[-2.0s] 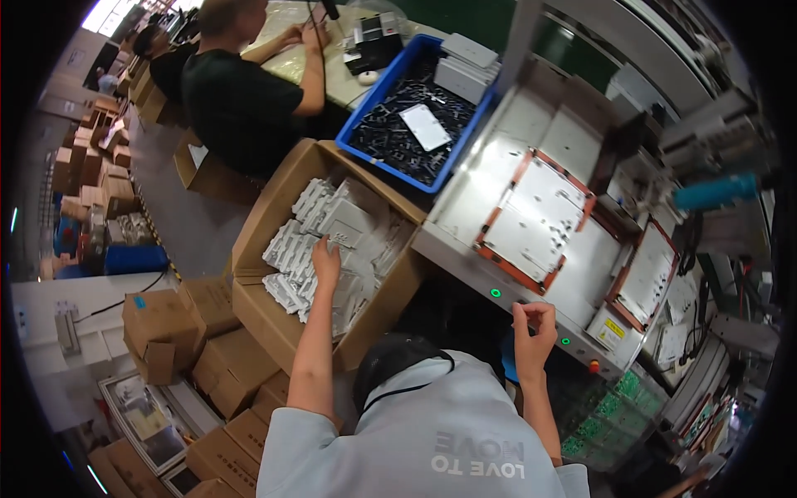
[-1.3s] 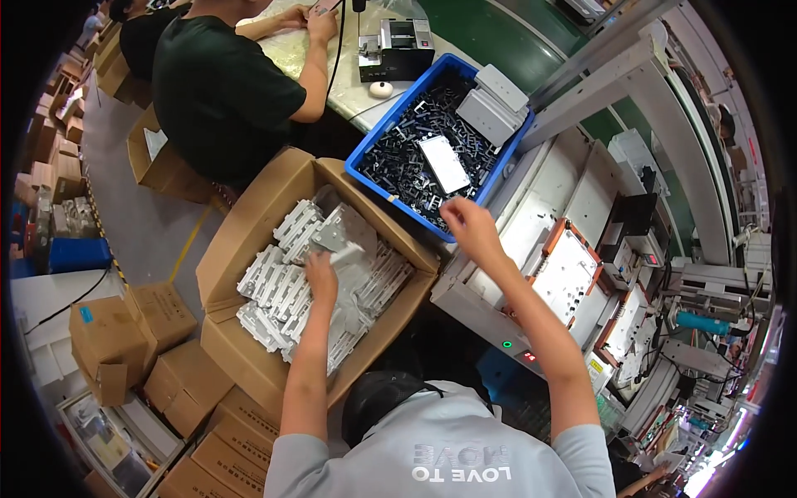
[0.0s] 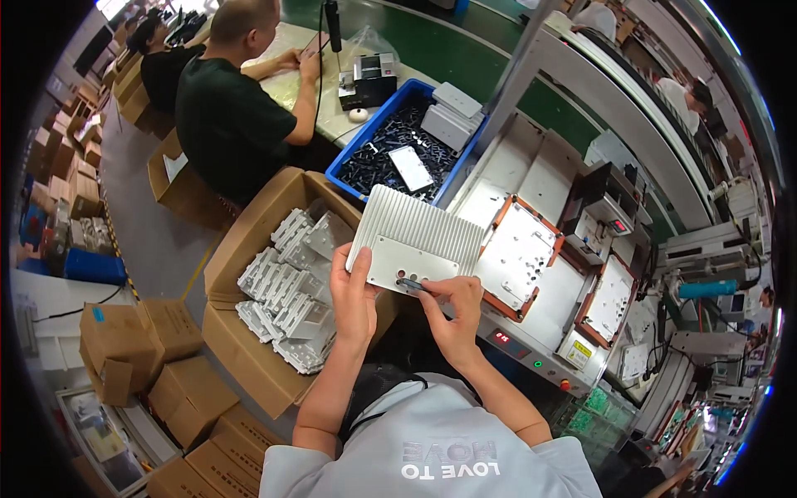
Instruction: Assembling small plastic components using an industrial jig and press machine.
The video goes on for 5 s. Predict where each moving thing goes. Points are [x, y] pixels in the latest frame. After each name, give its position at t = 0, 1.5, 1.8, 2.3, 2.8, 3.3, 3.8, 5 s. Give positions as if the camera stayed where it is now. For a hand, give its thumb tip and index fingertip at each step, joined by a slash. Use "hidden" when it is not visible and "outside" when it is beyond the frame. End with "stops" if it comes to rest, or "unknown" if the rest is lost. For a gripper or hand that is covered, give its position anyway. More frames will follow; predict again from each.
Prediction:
white ribbed housing: [415, 244] [340, 275] [332, 278] [332, 270] [368, 252] [456, 299] [431, 309] [417, 286]
small black clip: [410, 285] [370, 289] [357, 267] [356, 259] hidden hidden hidden hidden
small white cover plate: [411, 168] [411, 168] [411, 168] [406, 164] [405, 239] [494, 303] [459, 318] [438, 290]
left hand: [362, 251]/[363, 243] [268, 312]/[312, 281] [321, 295]/[324, 283] [321, 280]/[321, 272] [360, 263]/[346, 238] [455, 316]/[435, 275] [436, 324]/[416, 287] [419, 296]/[399, 257]
right hand: [423, 296]/[428, 289] [368, 277]/[369, 265] [349, 254]/[355, 250] [427, 185]/[414, 174] [421, 210]/[418, 203] [473, 283]/[493, 261] [518, 309]/[532, 294] [504, 264]/[518, 267]

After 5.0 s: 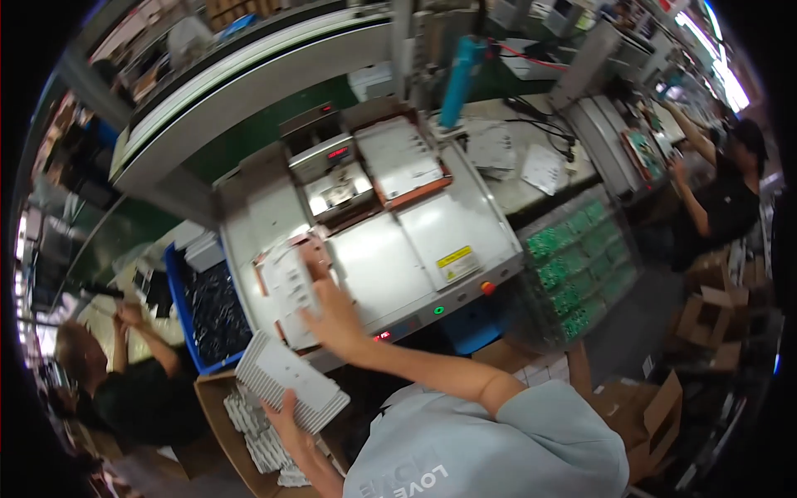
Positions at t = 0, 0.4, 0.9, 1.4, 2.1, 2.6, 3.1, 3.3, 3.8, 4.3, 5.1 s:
white ribbed housing: [296, 286] [491, 222] [526, 174] [548, 167] stops
white ribbed housing: [291, 382] [274, 368] [289, 370] [329, 364] [312, 288] [315, 285] [313, 289] [309, 289] [307, 290] [287, 256] [287, 256]
small white cover plate: [296, 375] [280, 358] [298, 356] hidden hidden hidden hidden hidden hidden hidden hidden
left hand: [293, 391]/[266, 378] [263, 377]/[254, 366] [289, 374]/[268, 360] [336, 372]/[286, 384] [313, 309]/[303, 282] [345, 301]/[314, 272] [347, 302]/[317, 270] [345, 301]/[315, 267] [339, 305]/[313, 268] [293, 337]/[269, 326] [348, 359]/[341, 367]
right hand: [306, 307]/[319, 292] [524, 231]/[526, 221] [554, 177]/[556, 180] [432, 288]/[421, 320] [339, 260]/[340, 261] [344, 263]/[358, 270] [326, 231]/[320, 219] [318, 232]/[320, 224] [356, 330]/[360, 319] [431, 324]/[435, 323] [472, 305]/[474, 303]

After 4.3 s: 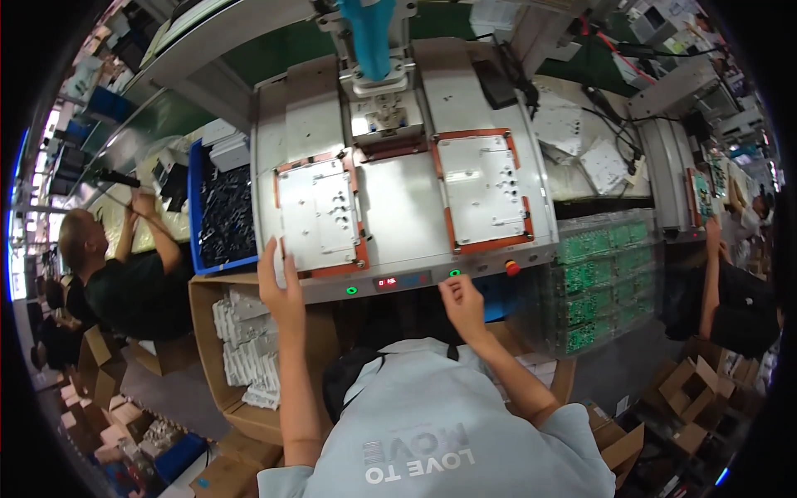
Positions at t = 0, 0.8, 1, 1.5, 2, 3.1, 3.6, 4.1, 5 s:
white ribbed housing: [482, 188] [482, 188] [482, 188] [482, 188] [475, 189] [598, 159] hidden hidden hidden
white ribbed housing: hidden hidden hidden hidden hidden hidden hidden [302, 375] [269, 350]
small black clip: hidden hidden hidden hidden hidden hidden hidden [254, 228] [237, 247]
left hand: [295, 259]/[273, 242] [347, 295]/[338, 302] [330, 300]/[325, 301] [278, 337]/[284, 337] [272, 340]/[279, 340] [296, 349]/[298, 348] [296, 371]/[288, 364] [309, 372]/[301, 368] [249, 371]/[250, 365]
right hand: [441, 284]/[446, 284] [490, 279]/[492, 277] [527, 241]/[535, 232] [514, 147]/[520, 145] [493, 195]/[511, 188] [623, 160]/[625, 154] [279, 260]/[270, 256] [260, 233]/[256, 228] [239, 250]/[237, 245]

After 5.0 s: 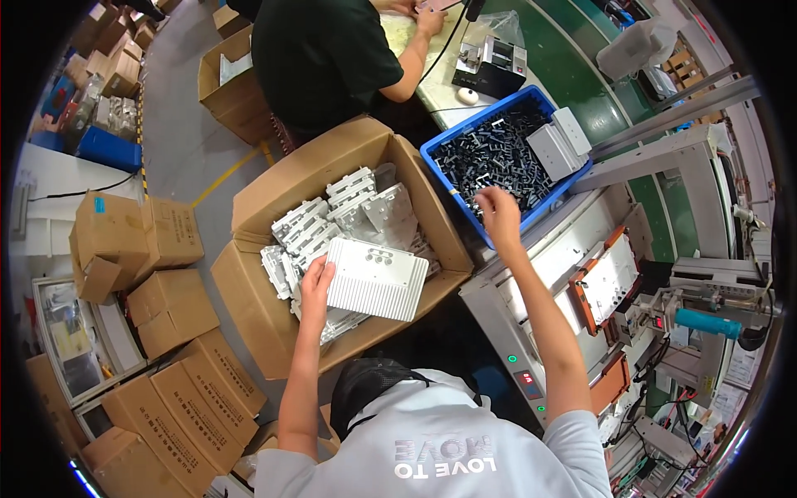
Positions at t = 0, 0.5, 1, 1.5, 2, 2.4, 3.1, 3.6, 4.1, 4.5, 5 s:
white ribbed housing: [375, 280] [415, 287] [412, 290] [343, 308] [342, 330] [433, 285] [374, 275] [372, 268] [411, 270] [488, 338] [519, 385]
small black clip: [479, 199] [430, 262] [428, 261] [440, 268] [450, 274] [458, 279] [398, 271] [397, 268] [444, 277] hidden hidden
small white cover plate: hidden hidden hidden hidden hidden [591, 142] [573, 126] [555, 128] [502, 187] [552, 385] [590, 438]
left hand: [330, 266]/[332, 257] [377, 266]/[380, 255] [348, 270]/[349, 253] [283, 270]/[298, 252] [278, 288]/[294, 266] [407, 286]/[384, 243] [357, 280]/[349, 259] [357, 274]/[351, 257] [393, 270]/[388, 243] [481, 337]/[488, 294] [515, 337]/[520, 320]
right hand: [477, 203]/[480, 198] [440, 275]/[439, 262] [433, 274]/[436, 254] [326, 317]/[336, 296] [350, 341]/[352, 318] [454, 278]/[459, 274] [554, 141]/[571, 131] [551, 148]/[575, 138] [505, 229]/[524, 179] [519, 371]/[503, 348] [534, 409]/[533, 397]

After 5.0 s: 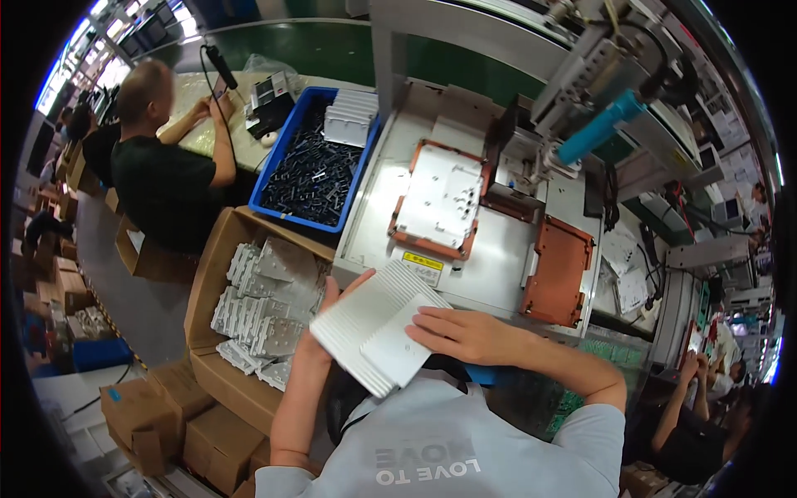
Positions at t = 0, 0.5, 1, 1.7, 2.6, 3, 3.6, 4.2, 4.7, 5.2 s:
white ribbed housing: [380, 326] [560, 288] [547, 270] [549, 270] [567, 231] stops
left hand: [351, 289]/[372, 271] [536, 317]/[548, 275] [545, 306]/[564, 277] [533, 309]/[557, 290] [539, 296]/[549, 273] [503, 312]/[509, 297] [504, 311]/[507, 299] [504, 340]/[510, 333] [570, 430]/[600, 375] [548, 431]/[571, 415]
right hand: [440, 339]/[416, 329] [581, 317]/[585, 302] [573, 283]/[576, 281] [575, 236]/[572, 234] [558, 324]/[568, 315] [548, 344]/[551, 340] [501, 335]/[501, 342] [431, 344]/[423, 342] [445, 364]/[438, 362] [442, 367]/[436, 364]

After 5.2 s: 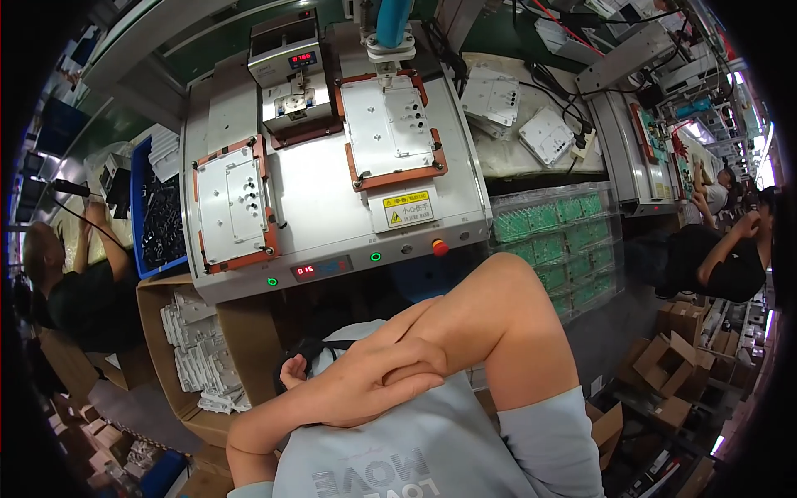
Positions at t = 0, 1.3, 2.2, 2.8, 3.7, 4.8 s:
white ribbed housing: [232, 205] [232, 205] [232, 205] [232, 205] [525, 141] hidden
left hand: [430, 386]/[458, 355] [408, 375]/[405, 337] [190, 273]/[196, 264] [225, 234]/[221, 225] [171, 295]/[170, 286] [242, 363]/[226, 357]
right hand: [344, 328]/[338, 327] [265, 361]/[257, 361] [277, 241]/[277, 221] [270, 141]/[289, 144] [541, 165]/[548, 164] [314, 136]/[302, 122]

